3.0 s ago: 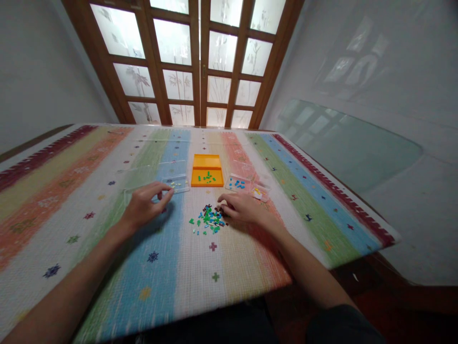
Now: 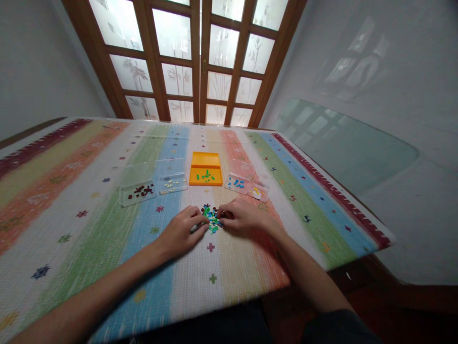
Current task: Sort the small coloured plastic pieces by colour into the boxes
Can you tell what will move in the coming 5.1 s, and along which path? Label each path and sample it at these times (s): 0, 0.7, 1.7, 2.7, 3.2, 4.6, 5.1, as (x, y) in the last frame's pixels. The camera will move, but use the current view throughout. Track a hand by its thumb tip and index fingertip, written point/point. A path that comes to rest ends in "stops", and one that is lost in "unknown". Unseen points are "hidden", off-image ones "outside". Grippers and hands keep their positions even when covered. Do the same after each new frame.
small white plastic piece: hidden (212, 221) (173, 178) hidden hidden hidden hidden
small white plastic piece: hidden hidden hidden hidden (210, 216) (177, 182) hidden
left hand: (207, 226)/(211, 227) (209, 227)/(215, 220) (174, 180)/(173, 184) (205, 216)/(208, 217) (210, 219)/(213, 218) (175, 182)/(176, 184) (195, 204)/(199, 205)
right hand: (223, 221)/(218, 224) (216, 221)/(216, 223) (218, 218)/(212, 219) (216, 219)/(214, 220) (215, 217)/(215, 218) (217, 207)/(216, 209) (216, 217)/(211, 218)

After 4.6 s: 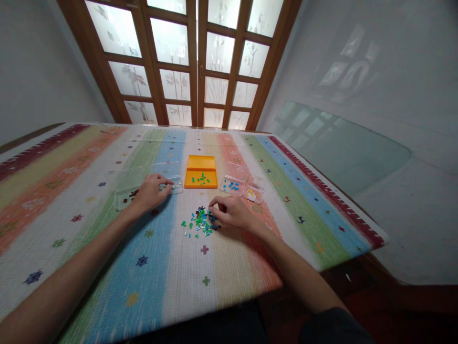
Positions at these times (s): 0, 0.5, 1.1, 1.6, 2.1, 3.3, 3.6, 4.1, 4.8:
small white plastic piece: hidden hidden hidden hidden (203, 217) (166, 184) (162, 187) hidden hidden
left hand: (170, 186)/(172, 187) (190, 207)/(194, 208) (200, 219)/(203, 221) (202, 220)/(204, 223) (203, 220)/(201, 222) (165, 185)/(164, 188) (162, 188)/(161, 191) (167, 188)/(168, 191) (180, 227)/(185, 223)
right hand: (212, 209)/(211, 212) (211, 220)/(206, 221) (210, 222)/(206, 223) (210, 219)/(209, 220) (209, 221)/(207, 222) (221, 202)/(218, 201) (221, 203)/(217, 204) (218, 210)/(214, 210) (207, 214)/(199, 213)

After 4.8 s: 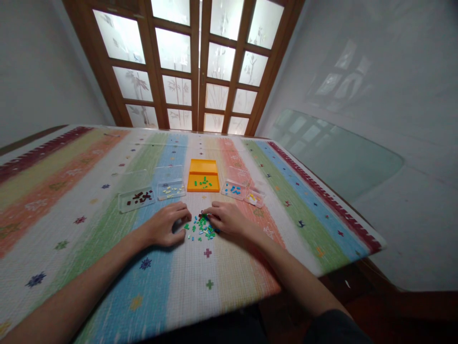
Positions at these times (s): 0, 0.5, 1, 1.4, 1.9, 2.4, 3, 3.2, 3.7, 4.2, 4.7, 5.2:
small green plastic piece: hidden (210, 207) (208, 191) (201, 184) hidden hidden hidden hidden hidden hidden hidden hidden
small green plastic piece: hidden hidden hidden hidden hidden hidden (204, 216) (202, 214) (197, 202) (202, 184) hidden hidden
small green plastic piece: hidden hidden hidden hidden hidden hidden hidden hidden hidden hidden (188, 224) (197, 207)
left hand: (183, 229)/(188, 226) (189, 223)/(189, 225) (191, 224)/(190, 226) (188, 227)/(191, 226) (188, 226)/(191, 227) (189, 224)/(190, 226) (190, 219)/(190, 221) (191, 216)/(192, 218) (187, 208)/(189, 207) (182, 203)/(185, 205) stops
right hand: (209, 217)/(202, 216) (214, 209)/(210, 210) (211, 193)/(208, 193) (204, 185)/(201, 185) (211, 200)/(207, 201) (209, 220)/(203, 218) (210, 219)/(204, 217) (205, 216)/(202, 214) (199, 202)/(197, 203) (204, 185)/(201, 185) (190, 225)/(190, 223) (200, 208)/(198, 208)

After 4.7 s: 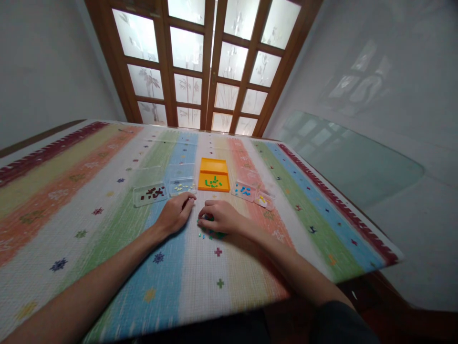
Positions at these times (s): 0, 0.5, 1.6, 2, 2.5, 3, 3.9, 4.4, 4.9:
small green plastic piece: (199, 222) (208, 205) (226, 183) stops
small blue plastic piece: hidden hidden hidden hidden (225, 222) (242, 195) hidden hidden hidden
left hand: (193, 200)/(196, 203) (194, 202)/(196, 204) (198, 205)/(198, 210) (199, 206)/(199, 210) (199, 207)/(199, 210) (199, 208)/(200, 211) (199, 209)/(200, 212) (202, 215)/(204, 216) (202, 214)/(204, 217)
right hand: (200, 223)/(200, 221) (211, 207)/(208, 207) (230, 193)/(226, 194) (232, 224)/(226, 226) (229, 223)/(226, 228) (242, 197)/(242, 198) (257, 192)/(251, 190) (221, 217)/(217, 216) (218, 218)/(219, 217)

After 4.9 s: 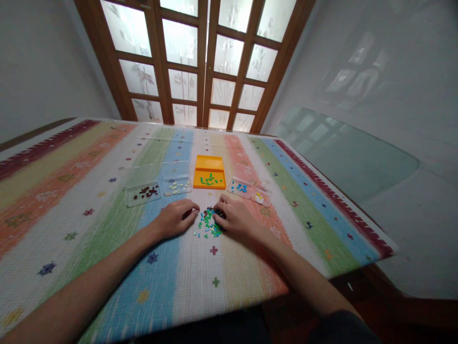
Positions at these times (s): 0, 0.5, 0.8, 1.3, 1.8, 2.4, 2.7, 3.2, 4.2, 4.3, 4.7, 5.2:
small blue plastic piece: (214, 216) (213, 213) (230, 191) (248, 187) hidden hidden hidden hidden hidden hidden hidden hidden
small blue plastic piece: hidden hidden hidden hidden hidden (216, 219) (223, 203) (247, 189) hidden hidden hidden hidden
right hand: (214, 215)/(215, 215) (212, 213)/(215, 216) (233, 194)/(231, 195) (248, 188)/(247, 192) (219, 218)/(214, 217) (218, 220)/(215, 221) (228, 204)/(225, 205) (250, 191)/(247, 190) (221, 226)/(214, 228) (220, 225)/(214, 227) (215, 228)/(213, 230) (217, 221)/(218, 223)

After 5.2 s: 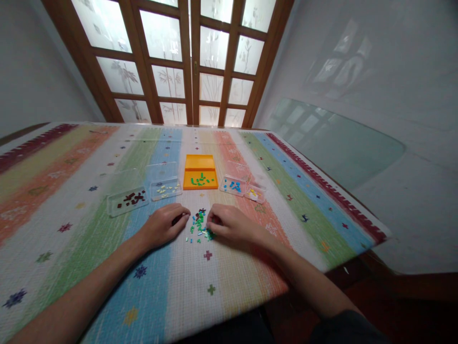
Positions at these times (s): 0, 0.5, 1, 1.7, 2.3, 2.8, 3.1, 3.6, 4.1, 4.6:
small yellow plastic piece: (208, 224) (255, 188) hidden hidden hidden hidden hidden hidden hidden hidden
small dark brown plastic piece: hidden hidden hidden hidden hidden hidden (197, 213) (197, 213) (174, 196) (138, 194)
left hand: (188, 217)/(190, 219) (188, 217)/(190, 219) (189, 217)/(191, 220) (188, 223)/(193, 220) (196, 217)/(200, 212) (197, 216)/(199, 214) (198, 215)/(196, 218) (197, 216)/(198, 216) (173, 198)/(171, 198) (142, 194)/(135, 193)
right hand: (210, 224)/(211, 225) (256, 189)/(256, 190) (253, 196)/(251, 196) (223, 220)/(215, 214) (224, 212)/(219, 215) stops

